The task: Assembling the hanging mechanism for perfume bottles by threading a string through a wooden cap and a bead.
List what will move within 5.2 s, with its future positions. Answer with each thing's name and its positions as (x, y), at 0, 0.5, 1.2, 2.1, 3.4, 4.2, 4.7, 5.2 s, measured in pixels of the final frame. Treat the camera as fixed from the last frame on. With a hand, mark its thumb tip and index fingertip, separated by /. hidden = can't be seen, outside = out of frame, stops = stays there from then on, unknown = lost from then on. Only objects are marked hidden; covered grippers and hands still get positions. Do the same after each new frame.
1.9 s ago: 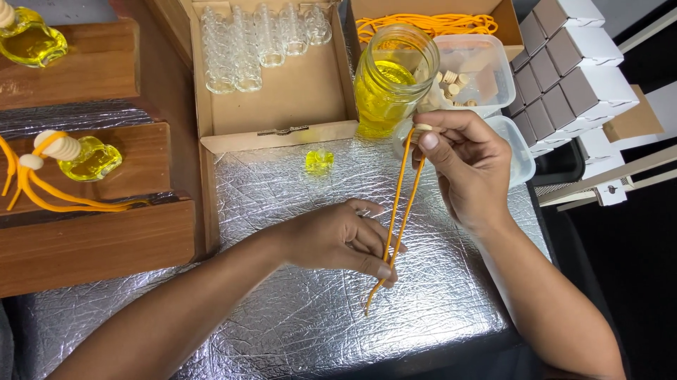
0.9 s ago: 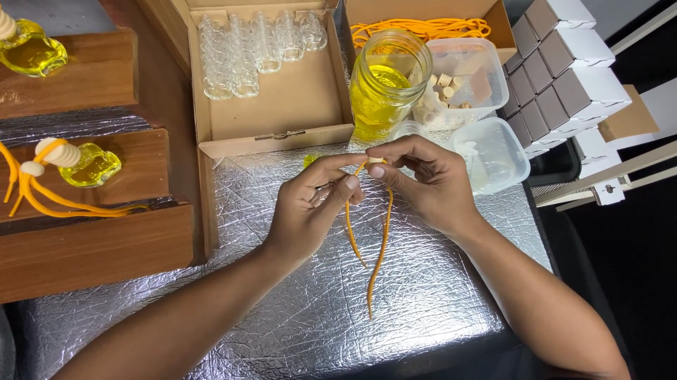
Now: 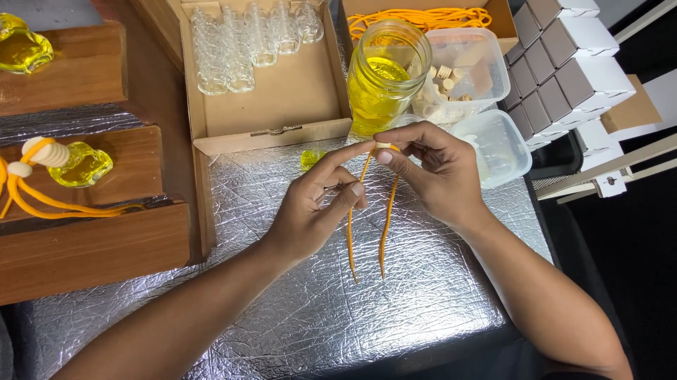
orange string: (389, 209) (384, 217) (364, 224) (388, 211) (385, 218) (373, 215) (373, 216) (373, 227)
small wooden cap: (382, 149) (367, 180) (375, 168) (391, 145) (393, 141) (367, 161) (370, 160) (363, 184)
left hand: (359, 187)/(369, 145) (342, 170)/(352, 145) (364, 188)/(384, 158) (389, 233)/(388, 250) (386, 279)/(363, 285) (349, 179)/(356, 158) (350, 179)/(359, 159) (351, 176)/(360, 168)
right hand: (375, 158)/(376, 133) (360, 187)/(357, 167) (369, 182)/(367, 159) (385, 153)/(388, 132) (389, 145)/(389, 128) (363, 170)/(361, 148) (366, 170)/(366, 149) (358, 190)/(358, 172)

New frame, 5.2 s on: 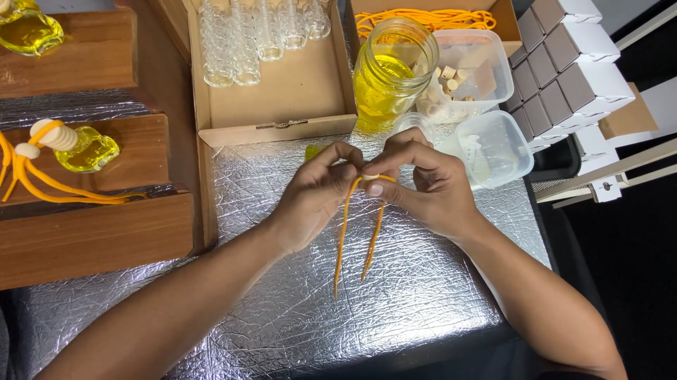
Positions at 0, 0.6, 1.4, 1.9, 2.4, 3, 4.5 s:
orange string: (379, 222) (357, 226) (387, 210) (391, 205) (399, 206) (396, 214) (398, 218)
small wooden cap: (370, 179) (374, 172) (399, 143) (402, 137) (415, 125) (410, 127) (378, 154)
left hand: (358, 171)/(367, 163) (367, 182)/(366, 174) (384, 217)/(400, 211) (386, 216)/(400, 211) (385, 250)/(392, 253) (376, 285)/(378, 287) (359, 173)/(369, 150)
right hand: (365, 185)/(366, 167) (371, 180)/(370, 169) (399, 151)/(403, 137) (397, 146)/(402, 126) (408, 129)/(413, 109) (406, 133)/(410, 114) (374, 162)/(373, 139)

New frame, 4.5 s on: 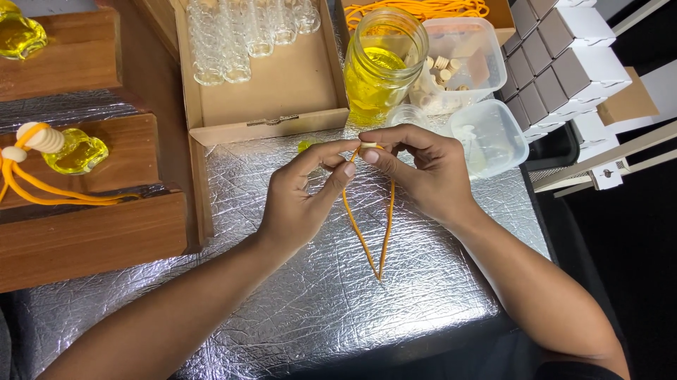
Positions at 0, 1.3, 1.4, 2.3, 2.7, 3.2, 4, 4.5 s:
orange string: (389, 211) (382, 224) (377, 225) (369, 215) (374, 202) (387, 200) (394, 206) (386, 209)
small wooden cap: (368, 148) (358, 180) (360, 177) (377, 145) (389, 137) (403, 124) (402, 122) (367, 150)
left hand: (348, 168)/(358, 144) (347, 182)/(351, 180) (349, 177)/(349, 178) (368, 199)/(364, 188) (376, 205)/(391, 207) (383, 234)/(389, 246) (382, 284)/(378, 289) (341, 161)/(340, 130)
right hand: (364, 156)/(362, 133) (358, 188)/(355, 168) (355, 187)/(352, 167) (375, 155)/(378, 134) (384, 146)/(385, 125) (400, 129)/(402, 111) (400, 128)/(404, 109) (365, 155)/(363, 137)

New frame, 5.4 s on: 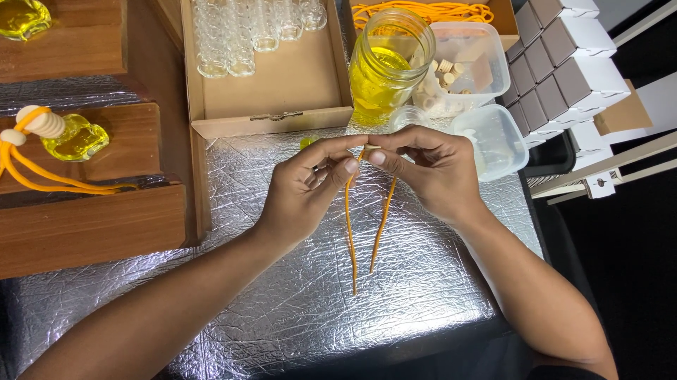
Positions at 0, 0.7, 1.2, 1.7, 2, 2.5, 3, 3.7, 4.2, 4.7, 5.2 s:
orange string: (385, 211) (382, 214) (372, 217) (353, 209) (366, 205) (392, 207) (390, 215) (389, 213) (387, 195) stops
small wooden cap: (371, 151) (373, 150) (366, 169) (377, 151) (391, 134) (400, 127) (392, 134) (389, 138) (390, 134) (391, 134) (384, 138)
small glass bottle of yellow perfume: (309, 142) (309, 142) (309, 142) (309, 142) (309, 142) (309, 142) (309, 142) (309, 142) (309, 142) (309, 142) (354, 181)
left hand: (351, 164)/(363, 136) (350, 166)/(365, 137) (343, 159)/(346, 155) (359, 175)/(381, 159) (375, 194)/(388, 206) (391, 260)/(389, 262) (381, 289)/(376, 290) (379, 302)/(370, 295) (351, 194)/(332, 236) (327, 172)/(327, 135) (354, 192)/(369, 153)
right hand: (369, 158)/(369, 138) (369, 159)/(371, 140) (363, 177)/(365, 160) (377, 159)/(379, 143) (385, 140)/(390, 122) (395, 129)/(399, 116) (389, 135)/(395, 120) (387, 141)/(391, 126) (385, 138)/(387, 120) (387, 138)/(390, 121) (378, 146)/(384, 128)

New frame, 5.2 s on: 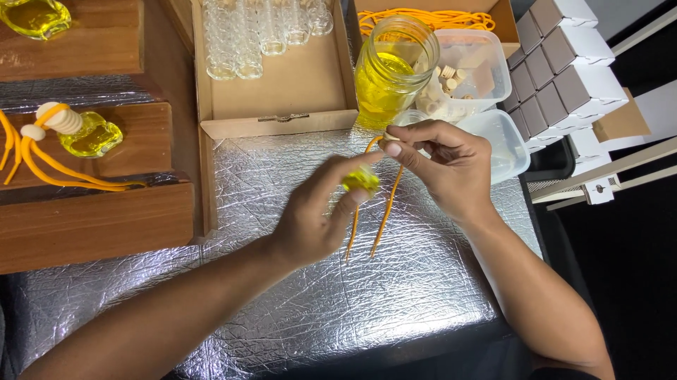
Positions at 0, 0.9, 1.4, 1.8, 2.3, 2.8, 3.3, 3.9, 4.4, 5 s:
small wooden cap: (389, 140) (378, 152) (376, 155) (383, 146) (379, 147) stops
small glass bottle of yellow perfume: (361, 180) (368, 173) (364, 170) stops
left hand: (359, 192)/(375, 155) (370, 183)/(366, 160) (364, 174)/(369, 162) (365, 173)/(378, 155) (372, 186)/(357, 150) (355, 168)/(365, 160) (367, 186)/(361, 161) (370, 181)/(364, 159) (365, 171)/(363, 155) (365, 178)/(368, 161)
right hand: (383, 148)/(390, 131) (379, 158)/(378, 141) (377, 161)/(376, 145) (380, 157)/(381, 137) (376, 158)/(379, 137) (377, 159)/(378, 140) (377, 160)/(380, 140) (376, 159)/(377, 139) stops

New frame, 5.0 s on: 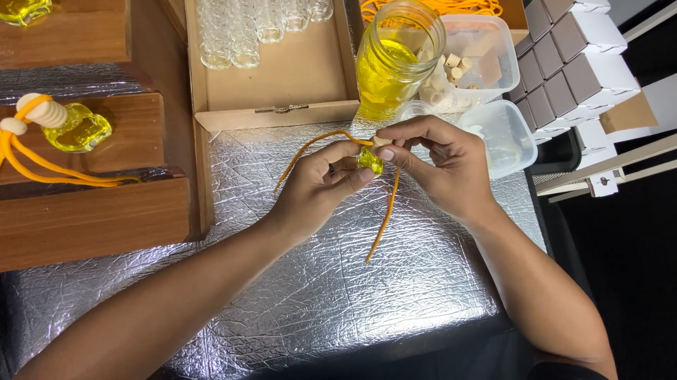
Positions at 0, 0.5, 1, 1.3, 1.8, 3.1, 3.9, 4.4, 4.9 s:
small wooden cap: (382, 142) (380, 145) (378, 149) (381, 142) (382, 146) (380, 153) (382, 150) (379, 155) (379, 157)
left hand: (368, 173)/(371, 155) (366, 172)/(371, 150) (369, 172)/(361, 158) (364, 156)/(382, 167) (372, 175)/(377, 150) (380, 188)/(367, 156) (377, 176)/(371, 165) (376, 182)/(362, 171) (375, 185)/(363, 175)
right hand: (378, 154)/(379, 129) (375, 156)/(375, 129) (376, 159)/(373, 137) (379, 151)/(370, 127) (383, 155)/(370, 131) (379, 161)/(371, 143) (380, 157)/(373, 138) (376, 163)/(370, 144) (376, 164)/(373, 145)

